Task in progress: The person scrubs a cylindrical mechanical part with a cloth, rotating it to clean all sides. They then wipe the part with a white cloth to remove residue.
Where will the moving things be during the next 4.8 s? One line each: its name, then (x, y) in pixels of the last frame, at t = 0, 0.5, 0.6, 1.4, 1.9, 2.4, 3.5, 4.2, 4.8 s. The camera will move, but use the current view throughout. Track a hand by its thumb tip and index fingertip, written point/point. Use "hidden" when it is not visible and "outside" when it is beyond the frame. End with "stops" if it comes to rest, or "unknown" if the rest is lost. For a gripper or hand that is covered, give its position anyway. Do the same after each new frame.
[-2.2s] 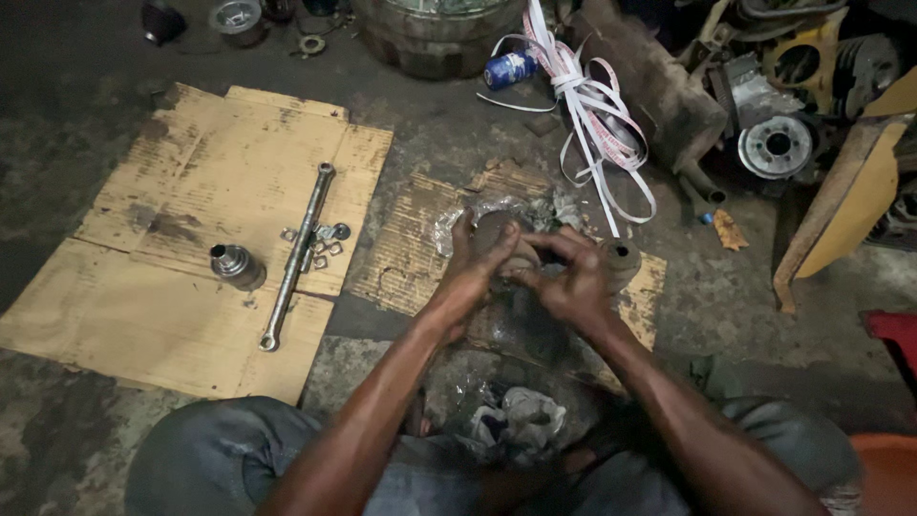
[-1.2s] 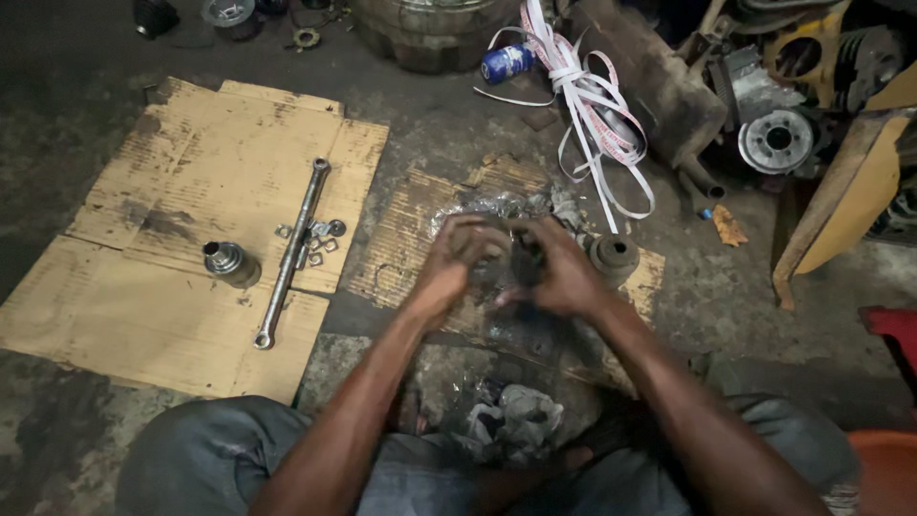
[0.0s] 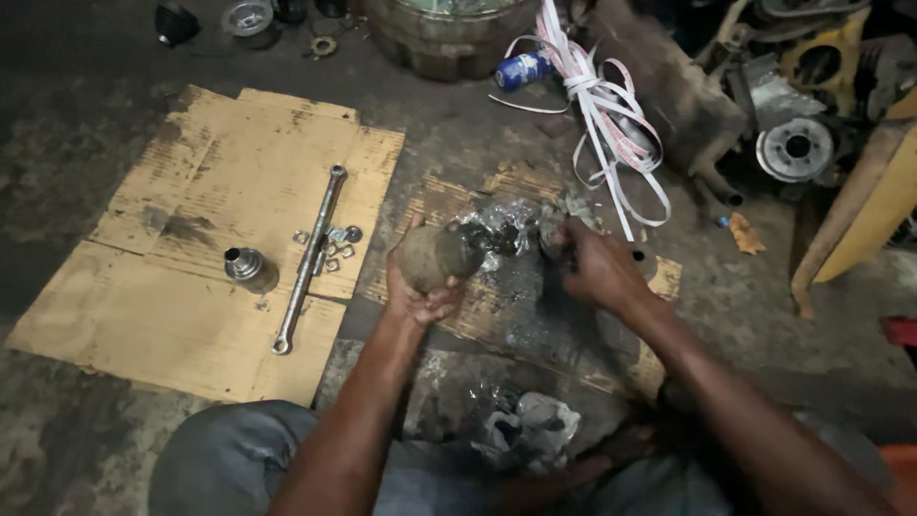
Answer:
ribbed rubber axle boot: (437, 255) (465, 272) (468, 276) (472, 272) (493, 278) (494, 273) (475, 253) (494, 273) (501, 270)
left hand: (413, 214)/(452, 225) (456, 225)/(522, 263) (469, 237)/(501, 267) (459, 225)/(498, 258) (468, 226)/(503, 255) (470, 219)/(506, 250) (462, 239)/(478, 223) (497, 241)/(503, 256) (496, 252)/(489, 235)
right hand: (566, 277)/(565, 240) (588, 252)/(506, 266) (587, 236)/(507, 264) (521, 293)/(509, 268) (496, 325)/(480, 287) (509, 338)/(475, 289) (526, 291)/(526, 233) (509, 324)/(497, 286) (524, 314)/(497, 267)

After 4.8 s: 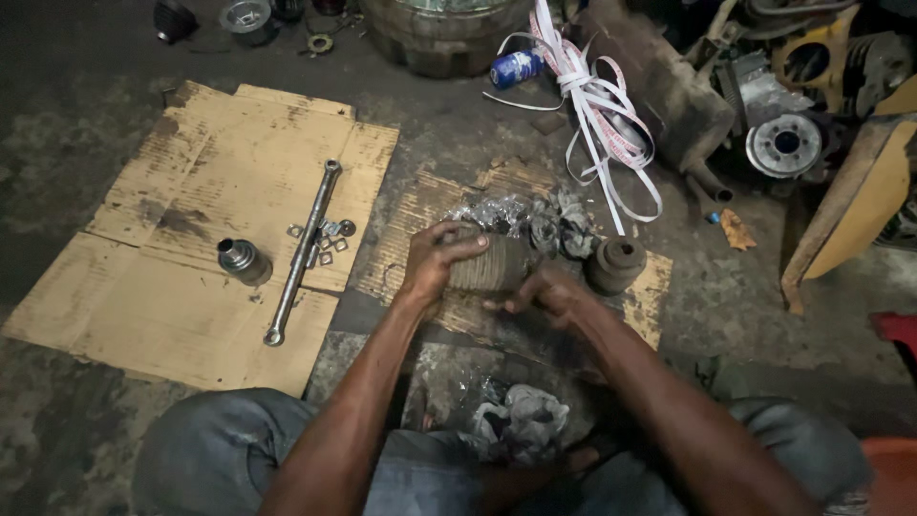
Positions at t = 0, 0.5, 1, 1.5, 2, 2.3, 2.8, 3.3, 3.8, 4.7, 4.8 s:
ribbed rubber axle boot: (487, 264) (484, 271) (478, 271) (466, 264) (457, 256) (455, 254) (453, 243) (459, 251) (461, 260) (458, 248) (459, 249)
left hand: (481, 245)/(475, 229) (481, 243)/(481, 246) (464, 238)/(476, 246) (458, 233)/(466, 244) (433, 214)/(447, 219) (431, 218)/(452, 214) (417, 222)/(438, 197) (432, 215)/(444, 214) (431, 220)/(443, 218) (425, 218)/(435, 213) (422, 221)/(424, 210)
right hand: (510, 307)/(484, 261) (515, 319)/(485, 283) (522, 317)/(496, 287) (521, 310)/(499, 265) (517, 315)/(507, 287) (498, 315)/(492, 264) (484, 317)/(467, 272) (501, 314)/(474, 254) (476, 319)/(457, 274) (497, 309)/(501, 254) (487, 309)/(488, 261)

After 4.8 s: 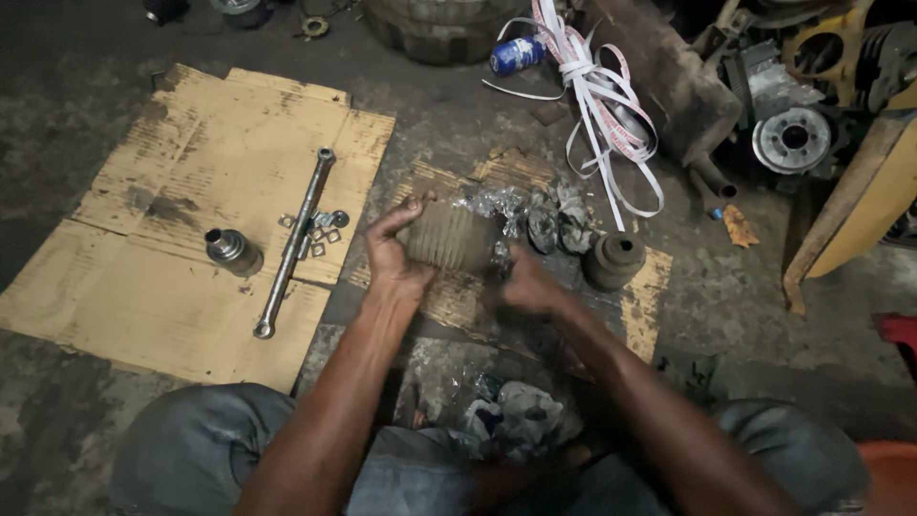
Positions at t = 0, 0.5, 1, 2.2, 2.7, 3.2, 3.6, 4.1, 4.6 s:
ribbed rubber axle boot: (454, 236) (464, 234) (469, 246) (459, 241) (434, 216) (417, 230) (438, 262) (425, 258) (425, 258)
greasy grey rag: (559, 218) (559, 218) (559, 218) (559, 218) (559, 218) (559, 218) (559, 218) (575, 200) (503, 214)
left hand: (414, 208)/(416, 196) (427, 207)/(439, 191) (446, 203)/(464, 204) (420, 201)/(425, 198) (397, 195)/(389, 182) (424, 217)/(421, 202) (454, 232)/(443, 211) (568, 197)/(562, 177) (492, 244)/(491, 240)
right hand: (483, 299)/(485, 249) (482, 293)/(470, 247) (500, 294)/(481, 234) (505, 303)/(476, 268) (538, 227)/(492, 224) (514, 264)/(530, 234) (526, 295)/(542, 276) (529, 299)/(539, 272) (551, 249)/(548, 203)

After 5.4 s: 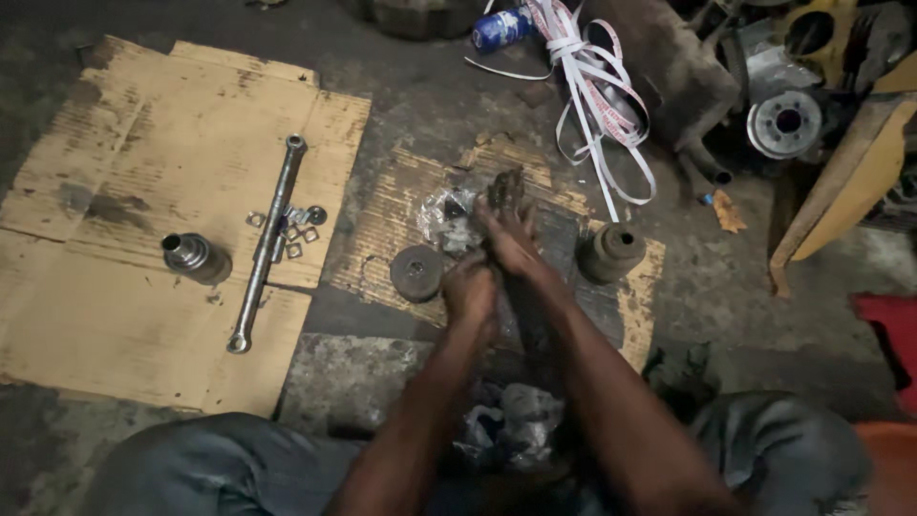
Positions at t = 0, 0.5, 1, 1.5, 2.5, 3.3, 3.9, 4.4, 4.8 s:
greasy grey rag: (487, 247) (483, 251) (495, 261) (537, 290) (590, 285) (593, 303) (550, 310) (582, 317) (605, 362)
left hand: (490, 271)/(492, 249) (485, 251)/(499, 245) (483, 251)/(502, 242) (515, 277)/(514, 261) (500, 243)/(505, 212) (513, 272)/(517, 223) (466, 222)/(469, 230) (510, 253)/(477, 219) (514, 278)/(468, 219)
right hand: (473, 207)/(491, 190) (464, 219)/(499, 185) (476, 273)/(489, 227) (552, 306)/(569, 286) (552, 267)/(575, 221) (543, 295)/(565, 257) (520, 293)/(533, 260) (534, 279)/(549, 232) (562, 261)/(582, 220)

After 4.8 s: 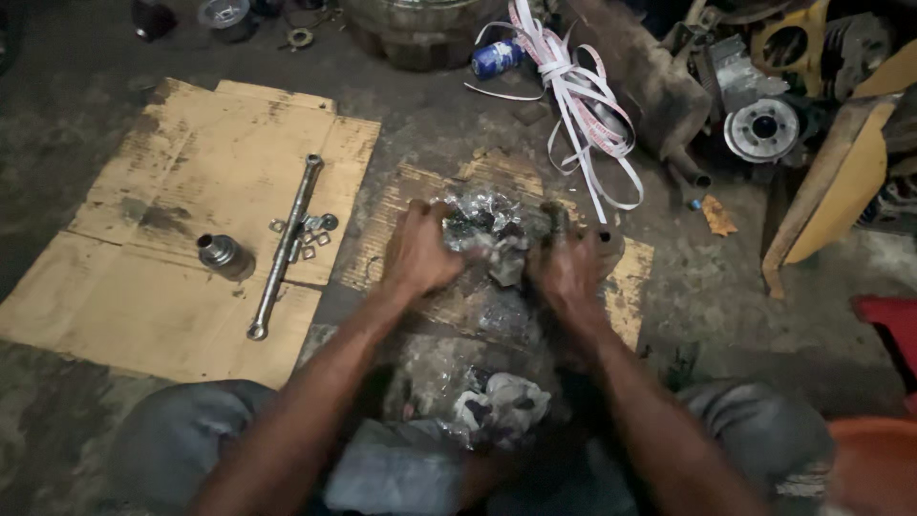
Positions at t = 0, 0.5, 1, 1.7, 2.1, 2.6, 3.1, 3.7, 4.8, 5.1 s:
ribbed rubber axle boot: (408, 258) (425, 235) (424, 231) (442, 241) (450, 250) (456, 246) (452, 241) (454, 241) (449, 231) (433, 223)
left hand: (484, 255)/(447, 207) (391, 229)/(416, 210) (392, 209)/(416, 205) (458, 239)/(432, 212) (425, 211)/(439, 211) (426, 217)/(433, 214) (415, 209)/(427, 202) (428, 201)/(433, 199) (421, 194)/(420, 188) (384, 177)/(398, 170)
right hand: (533, 245)/(549, 209) (523, 239)/(547, 205) (498, 253)/(511, 215) (489, 301)/(475, 253) (496, 304)/(491, 275) (473, 297)/(450, 254) (444, 293)/(442, 257) (440, 279)/(430, 242) (452, 279)/(448, 247) (453, 291)/(440, 274)

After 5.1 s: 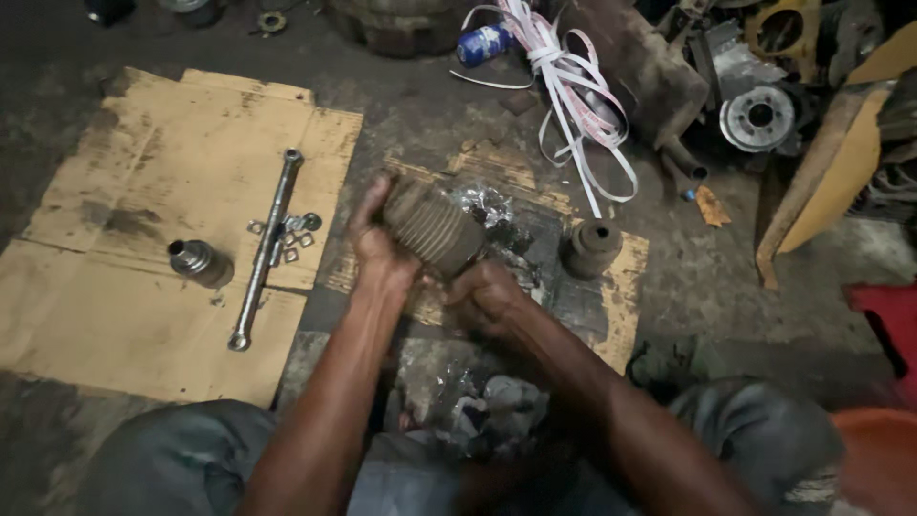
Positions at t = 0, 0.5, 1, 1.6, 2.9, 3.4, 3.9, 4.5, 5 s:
ribbed rubber axle boot: (431, 226) (407, 223) (438, 228) (398, 210) (402, 214) (412, 231) (414, 229) (400, 220) (390, 217)
left hand: (379, 180)/(392, 172) (366, 195)/(383, 187) (417, 209)/(393, 191) (432, 196)/(372, 179) (345, 186)/(387, 187) (373, 194)/(413, 186) (362, 187)/(409, 184) (345, 202)/(370, 191) (321, 194)/(359, 177)
right hand: (454, 297)/(440, 279) (469, 286)/(468, 286) (536, 206)/(481, 204) (501, 230)/(460, 236) (475, 302)/(462, 257) (488, 278)/(498, 230) (493, 284)/(438, 241) (458, 320)/(453, 316) (451, 309)/(447, 280)

